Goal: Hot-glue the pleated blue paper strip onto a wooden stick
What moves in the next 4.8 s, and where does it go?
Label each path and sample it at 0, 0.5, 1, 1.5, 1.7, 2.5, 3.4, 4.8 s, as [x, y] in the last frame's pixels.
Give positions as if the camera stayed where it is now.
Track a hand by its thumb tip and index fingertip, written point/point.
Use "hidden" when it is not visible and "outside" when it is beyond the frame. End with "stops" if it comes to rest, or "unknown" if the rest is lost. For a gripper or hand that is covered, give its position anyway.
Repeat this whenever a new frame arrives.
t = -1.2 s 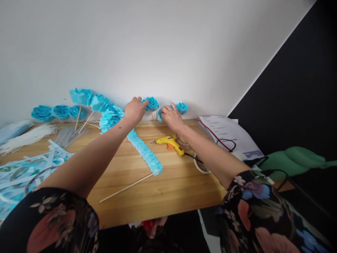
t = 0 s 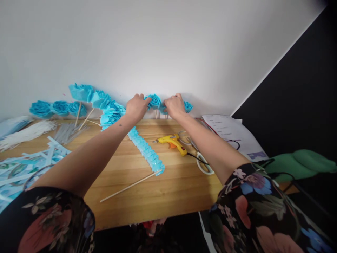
blue paper rose on a stick: [166, 105] [169, 98] [162, 102] [164, 101] stops
blue paper rose on a stick: hidden [175, 109] [175, 109] [175, 109] [175, 109] [177, 102] stops
left hand: [146, 105]/[148, 103] [146, 107]/[148, 106] [147, 106]/[155, 98] [152, 104]/[161, 100] [152, 104]/[160, 100] [150, 105]/[161, 100] [157, 106]/[167, 102] [160, 110]/[167, 103]

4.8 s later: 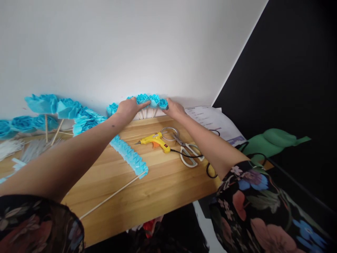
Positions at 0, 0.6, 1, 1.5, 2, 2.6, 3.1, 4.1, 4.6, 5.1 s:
left hand: [140, 111]/[147, 102] [135, 109]/[147, 102] [136, 111]/[147, 102] [130, 110]/[146, 102] [124, 113]/[134, 102] [129, 160]/[138, 151] [95, 235]/[103, 229] unknown
right hand: [163, 110]/[166, 102] [168, 108]/[167, 105] [168, 107]/[170, 99] [156, 109]/[151, 105] [158, 114]/[153, 109] [156, 128]/[149, 123] [160, 180]/[155, 183] [144, 125]/[140, 122] [140, 118]/[138, 116] [145, 141]/[142, 142]

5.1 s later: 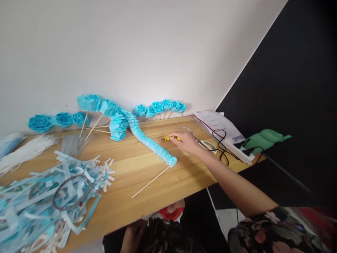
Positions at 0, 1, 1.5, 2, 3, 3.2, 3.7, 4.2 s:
thin roll of tape: [186, 131] [186, 131] [187, 131] [197, 130] stops
left hand: [148, 220]/[149, 229] [177, 229]/[178, 225] unknown
right hand: [171, 138]/[167, 138] [192, 140]/[187, 141] [185, 133]/[185, 132] [212, 127]/[206, 127] [199, 147]/[195, 135] [197, 146]/[193, 135] [198, 132]/[196, 133] [204, 136]/[199, 136]

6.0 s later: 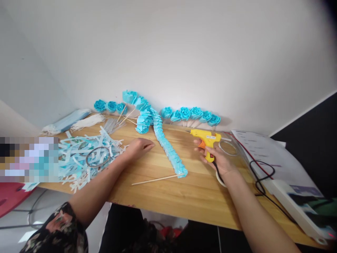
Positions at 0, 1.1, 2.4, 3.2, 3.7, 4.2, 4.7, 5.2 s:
yellow hot glue gun: [206, 138] [201, 154] [219, 137] [237, 135] [228, 135] [215, 140] [213, 138] [213, 136]
left hand: [153, 145]/[149, 151] [155, 146]/[148, 152] [152, 147]/[155, 147] [153, 147]/[154, 147] [149, 148]/[150, 146] [150, 148]/[150, 147] [151, 148]/[148, 148] [155, 148]/[149, 152]
right hand: [202, 147]/[197, 142] [208, 164]/[204, 167] [208, 149]/[209, 147] [216, 142]/[218, 137] [214, 141]/[214, 139] [210, 142]/[210, 135] [208, 143]/[205, 140] [207, 142]/[206, 141]

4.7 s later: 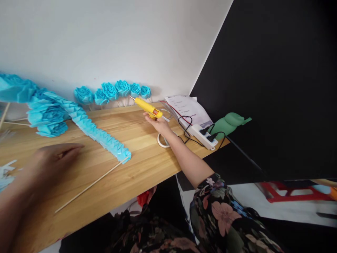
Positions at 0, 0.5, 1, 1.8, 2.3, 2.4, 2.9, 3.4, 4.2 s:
yellow hot glue gun: [148, 109] [148, 108] [145, 109] [135, 135] [135, 134] [135, 133] [137, 132] [136, 132] [137, 129]
left hand: [78, 149]/[80, 150] [81, 148]/[81, 155] [81, 148]/[81, 152] [82, 146]/[75, 157] [82, 146]/[77, 157] [82, 146]/[78, 156] [83, 147]/[83, 155] [83, 147]/[83, 155] [83, 148]/[85, 153]
right hand: [144, 116]/[143, 114] [144, 115]/[144, 115] [144, 116]/[143, 114] [138, 135]/[137, 137] [140, 124]/[139, 135] [140, 125]/[138, 134] [137, 133]/[138, 131] stops

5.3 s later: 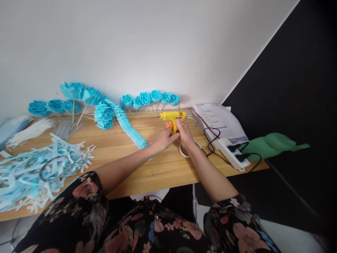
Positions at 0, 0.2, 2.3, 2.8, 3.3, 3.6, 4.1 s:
yellow hot glue gun: [173, 118] [175, 116] [163, 139] stops
right hand: [177, 118]/[171, 126] [179, 116]/[172, 124] [163, 142]/[165, 141] [163, 142]/[162, 140] stops

